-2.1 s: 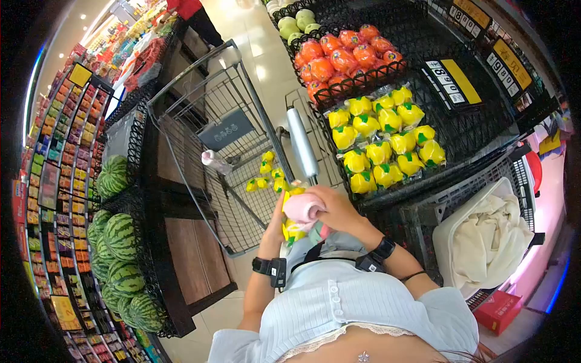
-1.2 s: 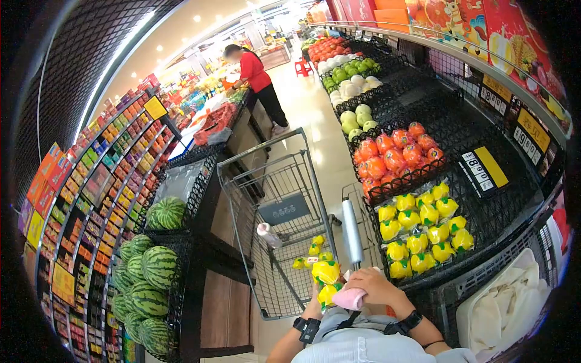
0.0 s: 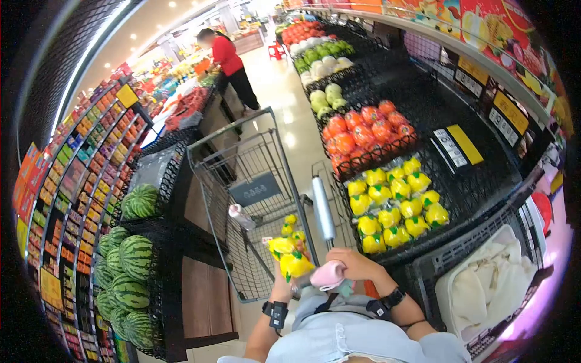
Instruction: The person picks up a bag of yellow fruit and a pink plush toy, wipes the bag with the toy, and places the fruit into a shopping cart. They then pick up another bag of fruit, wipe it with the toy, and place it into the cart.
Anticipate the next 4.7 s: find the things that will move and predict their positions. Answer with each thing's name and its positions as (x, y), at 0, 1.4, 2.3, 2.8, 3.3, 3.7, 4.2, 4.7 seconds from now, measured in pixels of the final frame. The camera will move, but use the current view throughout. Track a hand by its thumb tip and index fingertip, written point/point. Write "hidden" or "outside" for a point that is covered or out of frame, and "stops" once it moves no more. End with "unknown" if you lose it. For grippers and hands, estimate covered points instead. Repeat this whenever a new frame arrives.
pink plush towel toy: (330, 276) (378, 237) (377, 237) (357, 283) (358, 312) (361, 308) (349, 281) (304, 227)
bag of yellow lemons: (290, 258) (369, 226) (372, 221) stops
bag of yellow lemons: (299, 239) (299, 239) (299, 239) (299, 239) (297, 237) (299, 245) (287, 250) (259, 221)
left hand: (282, 250)/(297, 245) (267, 237)/(279, 231) (266, 242)/(270, 245) (294, 241)/(295, 242) (304, 243)/(305, 240) (304, 248)/(305, 248) (285, 248)/(288, 251) (246, 231)/(256, 213)
right hand: (338, 275)/(329, 266) (380, 233)/(381, 224) (385, 233)/(390, 223) (355, 284)/(362, 275) (356, 313)/(366, 307) (360, 310)/(368, 304) (351, 285)/(355, 277) (309, 230)/(316, 215)

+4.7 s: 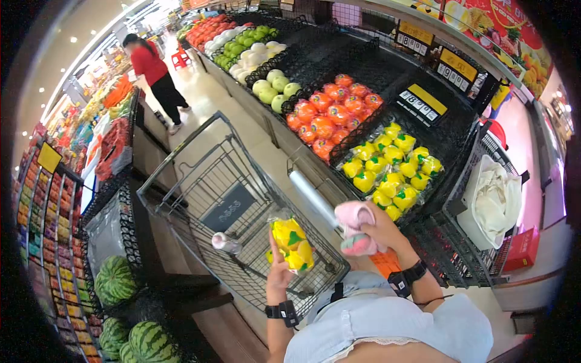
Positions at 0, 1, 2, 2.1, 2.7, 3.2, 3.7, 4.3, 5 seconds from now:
pink plush towel toy: (355, 226) (372, 222) (366, 235) (366, 238) (363, 243) (366, 235) (359, 251) (367, 264) (366, 248)
bag of yellow lemons: (292, 243) (347, 245) (342, 230) (348, 230) (338, 243) (347, 250) (332, 247) (330, 246) (339, 254)
left hand: (288, 262)/(281, 237) (341, 243)/(338, 225) (325, 229)/(337, 219) (331, 228)/(337, 218) (325, 231)/(336, 226) (334, 231)/(346, 228) (317, 237)/(330, 231) (305, 240)/(332, 232) (332, 243)/(339, 239)
right hand: (362, 226)/(360, 209) (377, 226)/(373, 204) (368, 239)/(358, 227) (365, 243)/(355, 233) (369, 244)/(359, 230) (373, 241)/(366, 225) (366, 257)/(357, 240) (375, 264)/(363, 255) (369, 250)/(359, 239)

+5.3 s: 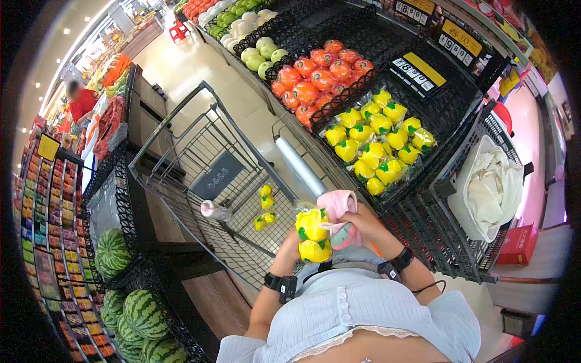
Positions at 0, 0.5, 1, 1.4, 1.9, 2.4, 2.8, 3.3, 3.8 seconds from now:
pink plush towel toy: (340, 214) (330, 243) (354, 183) (352, 113) (350, 125) (337, 127) (320, 234) (375, 261) (374, 279)
bag of yellow lemons: (313, 235) (314, 223) (330, 171) (335, 95) (341, 128) stops
left hand: (311, 217)/(320, 217) (304, 212)/(312, 209) (288, 213)/(293, 209) (273, 230)/(279, 228) (266, 241)/(270, 238) (264, 233)/(271, 233) (270, 236)/(275, 235) (257, 226)/(263, 229) (254, 217)/(263, 218)
right hand: (340, 216)/(334, 203) (336, 245)/(323, 227) (358, 181)/(348, 159) (354, 111)/(346, 108) (351, 121)/(346, 119) (344, 126)/(337, 112) (329, 232)/(326, 225) (374, 259)/(379, 256) (377, 280)/(381, 275)

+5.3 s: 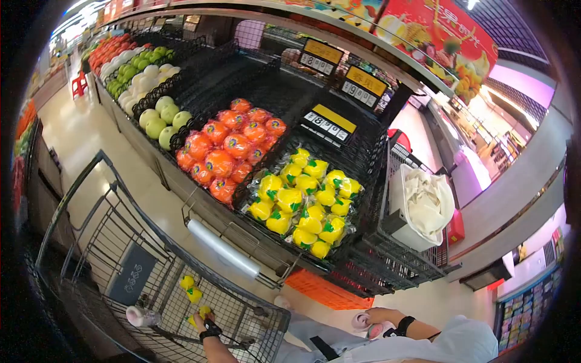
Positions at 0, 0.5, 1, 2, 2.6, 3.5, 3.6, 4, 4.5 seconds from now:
pink plush towel toy: (365, 323) (359, 321) (351, 317) (327, 303) (309, 289) (311, 299) (311, 298) (305, 292) (302, 285)
bag of yellow lemons: (200, 316) (201, 319) (243, 340) (233, 318) (297, 301) (300, 312) (303, 312) (297, 312) (284, 302)
left hand: (195, 311)/(202, 311) (203, 316)/(198, 313) (234, 335)/(245, 337) (217, 330)/(221, 313) (287, 315)/(294, 299) (285, 321)/(298, 304) (288, 322)/(299, 305) (294, 318)/(276, 304) (275, 309)/(269, 294)
right hand: (366, 326)/(365, 320) (361, 324)/(360, 318) (352, 319)/(350, 314) (331, 303)/(325, 297) (313, 289)/(303, 278) (322, 311)/(303, 306) (318, 305)/(301, 295) (314, 300)/(307, 272) (315, 305)/(298, 278)

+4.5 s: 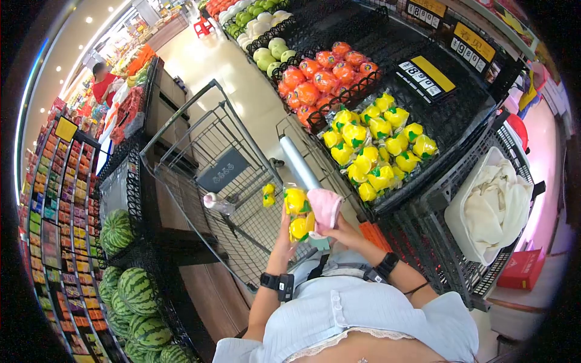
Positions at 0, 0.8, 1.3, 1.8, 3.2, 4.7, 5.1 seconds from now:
pink plush towel toy: (323, 211) (315, 208) (306, 214) (309, 234) (317, 211) (309, 256) (324, 225)
bag of yellow lemons: (298, 214) (293, 231) (286, 223) (263, 224) (291, 240) (288, 237) (290, 228)
left hand: (285, 214)/(294, 204) (289, 230)/(289, 213) (277, 220)/(282, 208) (253, 226)/(259, 213) (278, 227)/(285, 219) (270, 228)/(286, 224) (270, 223)/(284, 211)
right hand: (321, 232)/(327, 204) (318, 215)/(316, 199) (314, 227)/(307, 207) (317, 239)/(308, 224) (322, 216)/(319, 207) (321, 253)/(309, 244) (329, 232)/(319, 219)

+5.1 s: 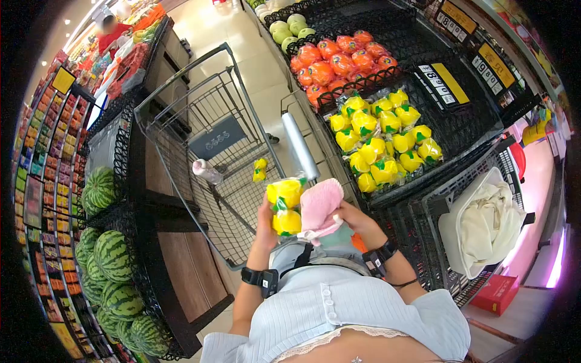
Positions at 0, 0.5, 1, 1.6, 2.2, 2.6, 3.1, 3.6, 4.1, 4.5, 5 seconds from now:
pink plush towel toy: (321, 210) (337, 217) (407, 101) (477, 76) (431, 126) (418, 147) (423, 144) (420, 144) (462, 85) (421, 147) (335, 214)
bag of yellow lemons: (285, 207) (311, 215) (368, 77) (446, 64) (426, 149) (410, 154) (409, 151) (409, 153) (415, 148) stops
left hand: (266, 199)/(281, 188) (296, 203)/(305, 192) (291, 196)/(308, 194) (273, 195)/(287, 192) (280, 202)/(285, 195) (278, 204)/(283, 196) (278, 204)/(278, 196) (278, 206)/(280, 200) (271, 207)/(275, 202) (273, 203)/(279, 202) (260, 197)/(267, 199)
right hand: (326, 218)/(316, 203) (353, 220)/(339, 208) (427, 119)/(408, 100) (478, 73)/(470, 72) (440, 118)/(439, 122) (420, 144)/(425, 144) (426, 138)/(428, 139) (421, 139)/(424, 145) (473, 82)/(465, 82) (436, 165)/(426, 143) (350, 223)/(347, 206)

